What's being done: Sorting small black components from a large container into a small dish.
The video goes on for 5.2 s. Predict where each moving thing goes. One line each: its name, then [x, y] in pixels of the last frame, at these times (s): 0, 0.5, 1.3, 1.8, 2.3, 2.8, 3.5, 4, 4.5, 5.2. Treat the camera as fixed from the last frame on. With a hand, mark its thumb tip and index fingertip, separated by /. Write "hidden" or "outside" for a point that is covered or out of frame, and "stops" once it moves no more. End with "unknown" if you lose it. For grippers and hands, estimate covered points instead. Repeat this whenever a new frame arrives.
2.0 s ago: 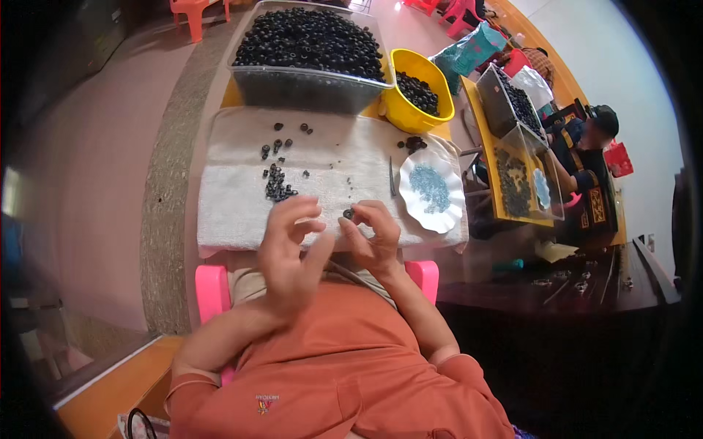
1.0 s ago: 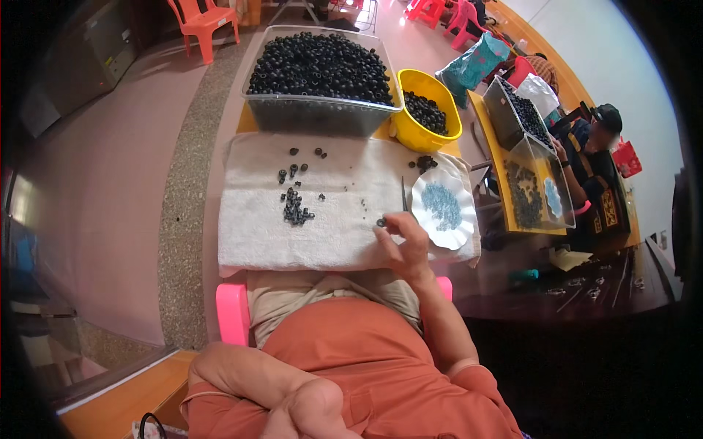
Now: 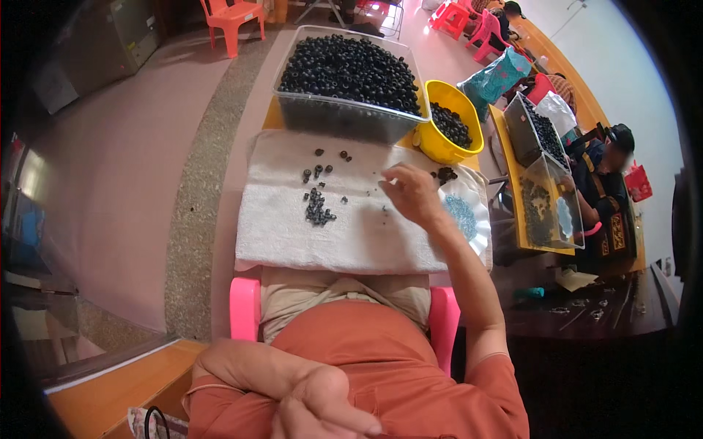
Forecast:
small black round component: [328, 169] [328, 169] [367, 226] [368, 233] [371, 235] stops
left hand: outside [416, 325]/[409, 322] [360, 224]/[360, 222] [364, 235]/[362, 229] [366, 235]/[364, 232] [363, 236]/[362, 233] [367, 238]/[364, 235] stops
right hand: [384, 184]/[385, 176] [338, 173]/[338, 161] [366, 235]/[368, 223] [371, 243]/[368, 229] [369, 245]/[370, 230] [368, 246]/[370, 234] [449, 223]/[448, 218] [446, 220]/[446, 220] [448, 221]/[447, 221] [448, 228]/[449, 225]

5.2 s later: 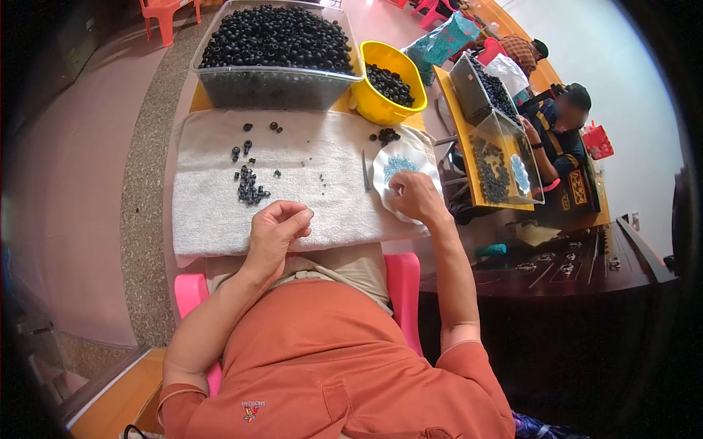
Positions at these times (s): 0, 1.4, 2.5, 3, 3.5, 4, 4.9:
left hand: [308, 213]/[305, 210] [313, 217]/[312, 213] [324, 223]/[322, 219] [326, 223]/[320, 219] [321, 221]/[317, 217] [312, 216]/[309, 212] [309, 214]/[305, 209]
right hand: [395, 192]/[396, 188] [326, 217]/[323, 212] [291, 197]/[285, 189] [282, 192]/[277, 185] [287, 195]/[284, 193] [315, 196]/[311, 191] [319, 209]/[315, 206]

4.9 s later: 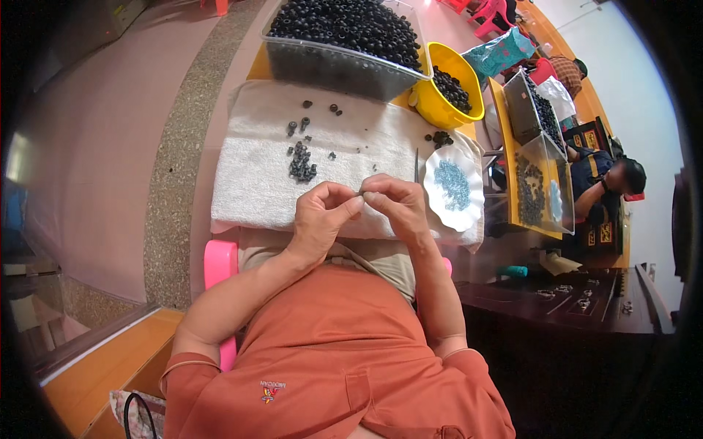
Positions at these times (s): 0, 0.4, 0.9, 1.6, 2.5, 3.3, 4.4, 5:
right hand: [369, 198]/[365, 194] [370, 204]/[367, 197] [360, 211]/[367, 193] [351, 212]/[358, 192] [355, 203]/[365, 186] [357, 202]/[366, 187] [456, 94]/[458, 91] [460, 97]/[444, 89]

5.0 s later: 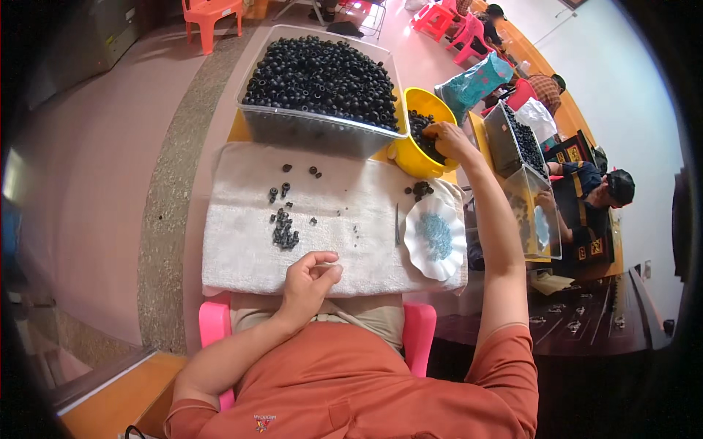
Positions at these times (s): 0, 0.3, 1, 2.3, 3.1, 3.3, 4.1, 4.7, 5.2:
small black round component: [286, 187] [286, 187] [286, 187] [306, 199] [312, 199] [311, 200] [333, 239] [343, 262] [342, 266]
left hand: [339, 271]/[336, 260] [339, 271]/[337, 260] [344, 269]/[343, 259] [345, 267]/[344, 258] [343, 264]/[341, 257] [343, 264]/[341, 256] [334, 258]/[337, 253] [337, 262]/[339, 258] [337, 265]/[337, 261]
right hand: [439, 141]/[423, 134] [437, 132]/[419, 120] [444, 129]/[439, 121] [319, 203]/[311, 196] [327, 205]/[316, 194] [325, 205]/[315, 196] [336, 242]/[336, 236] [343, 271]/[346, 260] [340, 278]/[345, 267]

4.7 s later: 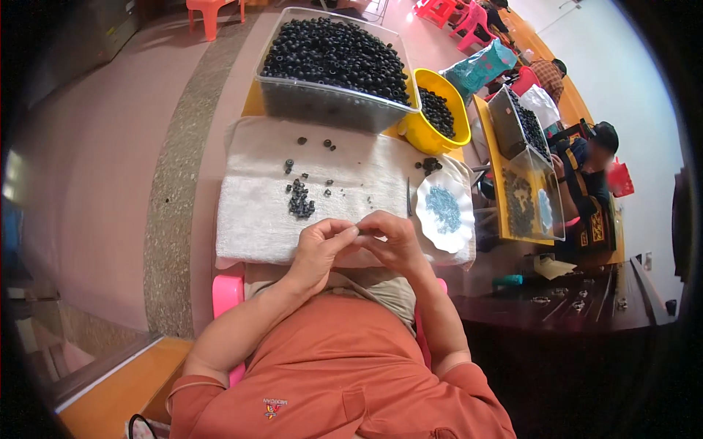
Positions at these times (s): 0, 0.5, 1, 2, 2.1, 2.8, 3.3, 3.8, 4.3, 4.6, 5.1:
small black round component: [358, 230] [358, 234] [360, 239] [359, 240] [360, 240] [361, 241] [373, 248] [369, 250] [368, 244] stops
left hand: [352, 231]/[354, 228] [352, 234]/[352, 230] [354, 234]/[354, 232] [354, 235]/[354, 234] [354, 235]/[355, 234] [357, 238]/[358, 235] [368, 247]/[368, 247] [366, 246]/[363, 245] [364, 244]/[361, 241] stops
right hand: [358, 240]/[361, 229] [355, 246]/[360, 235] [446, 221]/[443, 215] [438, 221]/[436, 216] [439, 221]/[437, 215] [435, 222]/[439, 219] [379, 255]/[384, 248] [374, 256]/[373, 251] [372, 247]/[369, 242] [371, 246]/[370, 240] [375, 245]/[374, 238]

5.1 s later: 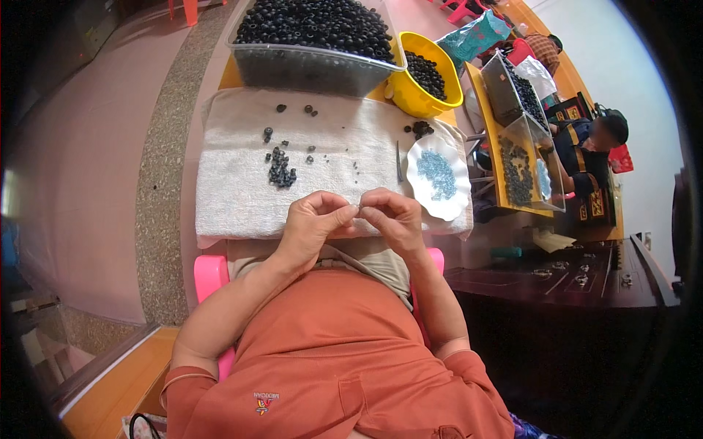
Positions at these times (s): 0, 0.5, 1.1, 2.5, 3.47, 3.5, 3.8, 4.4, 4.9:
left hand: [349, 209]/[349, 205] [351, 212]/[354, 205] [342, 204]/[343, 198] stops
right hand: [363, 213]/[362, 205] [361, 215]/[360, 207] [353, 214]/[347, 201] [313, 146]/[312, 140] [360, 179]/[353, 171] [359, 179]/[353, 171] [359, 178]/[352, 169] [357, 185]/[354, 176] [353, 195]/[350, 195]

